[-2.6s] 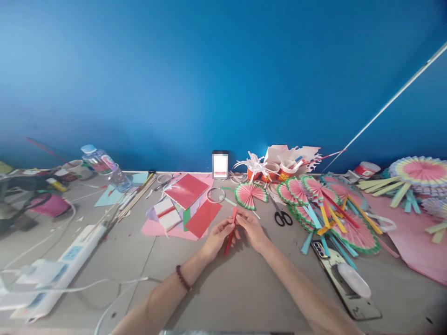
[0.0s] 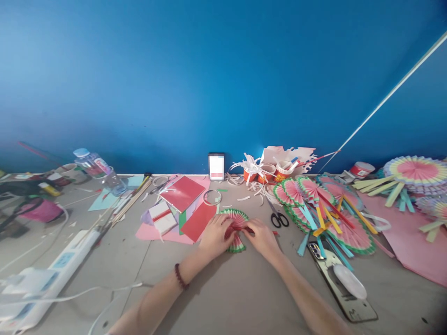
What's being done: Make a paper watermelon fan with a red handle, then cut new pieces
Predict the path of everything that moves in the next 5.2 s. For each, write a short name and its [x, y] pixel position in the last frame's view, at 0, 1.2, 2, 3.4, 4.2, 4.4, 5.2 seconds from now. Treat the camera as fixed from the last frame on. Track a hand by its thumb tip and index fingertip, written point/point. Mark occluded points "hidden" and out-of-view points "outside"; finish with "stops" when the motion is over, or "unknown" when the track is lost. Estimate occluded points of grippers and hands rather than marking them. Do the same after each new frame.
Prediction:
narrow red folded paper handle: [256, 231] [252, 232] [251, 231] [254, 228] [254, 229] [255, 230] [269, 234]
left hand: [232, 231]/[236, 224] [231, 232]/[235, 225] [235, 226]/[238, 227] [234, 223]/[236, 226] [238, 224]/[240, 228] [235, 221]/[240, 220] [226, 216]/[231, 216]

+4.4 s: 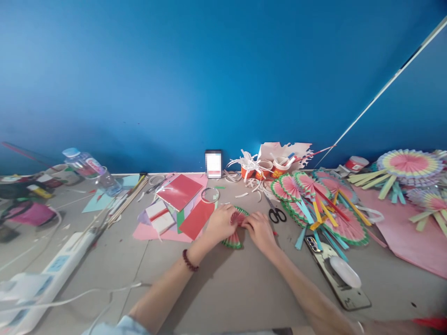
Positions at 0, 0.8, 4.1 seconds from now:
narrow red folded paper handle: [253, 226] [267, 229] hidden
red rectangular paper sheet: [196, 219] [196, 219] [209, 206]
left hand: [233, 218]/[238, 217] [224, 213]/[229, 214] [209, 228]/[212, 210]
right hand: [245, 222]/[244, 227] [239, 223]/[238, 227] [217, 205]/[215, 198]

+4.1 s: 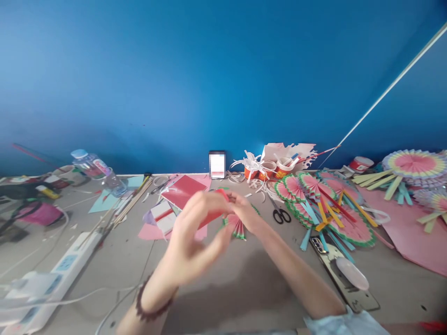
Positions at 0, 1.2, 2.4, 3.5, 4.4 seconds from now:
red rectangular paper sheet: [214, 207] [235, 191] [227, 219] [223, 211] [222, 212]
left hand: [216, 227]/[219, 210] [225, 189]/[216, 174] [237, 209]/[243, 205] [237, 202]/[238, 195] [233, 194]/[232, 196]
right hand: [223, 205]/[220, 198] [249, 191]/[244, 187] [245, 203]/[235, 200] [239, 196]/[239, 200] [238, 197]/[234, 191]

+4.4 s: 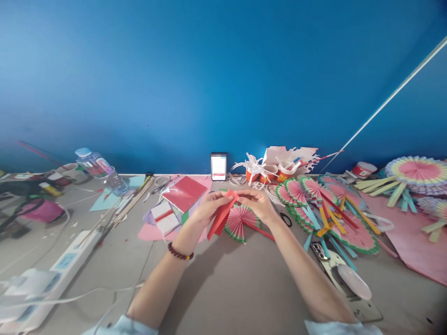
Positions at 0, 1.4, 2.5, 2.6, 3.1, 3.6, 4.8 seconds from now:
red rectangular paper sheet: [223, 214] [221, 215] [226, 219] [230, 217] [232, 214] [231, 215] [235, 211]
left hand: [234, 197]/[233, 199] [238, 199]/[235, 200] [239, 202]/[238, 207] [240, 204]/[240, 208] [240, 206]/[238, 211] [240, 207]/[235, 211] [241, 204]/[238, 214]
right hand: [239, 199]/[235, 194] [238, 198]/[239, 201] [239, 195]/[240, 200] [241, 194]/[243, 199] [243, 192]/[243, 196] [242, 192]/[241, 197] [242, 196]/[247, 201]

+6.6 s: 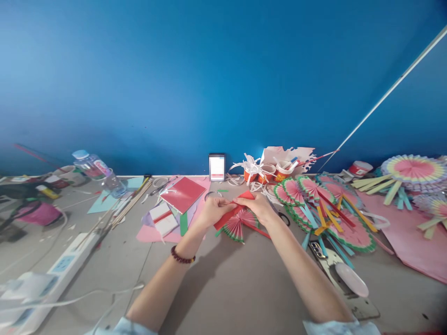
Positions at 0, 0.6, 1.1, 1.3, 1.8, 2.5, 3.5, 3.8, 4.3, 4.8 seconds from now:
red rectangular paper sheet: [234, 209] [236, 207] [239, 207] [239, 207] [239, 205] [243, 198] stops
left hand: [239, 204]/[234, 211] [235, 198]/[227, 212] [239, 205]/[239, 210] [239, 205]/[238, 211] [236, 202]/[233, 211] [239, 203]/[236, 213] [239, 205]/[237, 211] [241, 204]/[234, 211] [235, 198]/[236, 205] [236, 198]/[236, 201]
right hand: [235, 200]/[237, 201] [239, 194]/[240, 198] [242, 192]/[243, 194] [242, 192]/[243, 194] [240, 193]/[240, 196] [240, 194]/[243, 197] [238, 194]/[241, 198] [239, 193]/[242, 198] [236, 195]/[237, 197] [237, 194]/[239, 197]

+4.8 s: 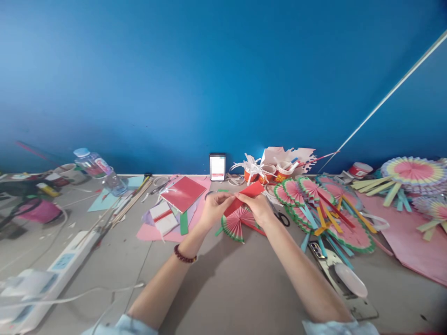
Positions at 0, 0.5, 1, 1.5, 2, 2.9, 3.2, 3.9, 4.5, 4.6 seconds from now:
red rectangular paper sheet: [244, 196] [243, 195] [237, 194] [241, 194] [233, 186] [245, 198] [241, 213] [230, 221] stops
left hand: [236, 197]/[237, 201] [235, 197]/[234, 199] [226, 190]/[225, 192] [228, 192]/[231, 194] [215, 185]/[217, 185] [225, 200]/[234, 197] [220, 204]/[236, 204] [243, 214]/[246, 210] [243, 210]/[243, 210] [243, 211]/[242, 212]
right hand: [237, 194]/[239, 196] [245, 188]/[245, 188] [251, 189]/[249, 188] [257, 195]/[250, 186] [265, 185]/[257, 180] [267, 195]/[261, 192] [265, 203]/[258, 202] [249, 205]/[241, 204] [243, 202]/[242, 204] [242, 202]/[242, 204]

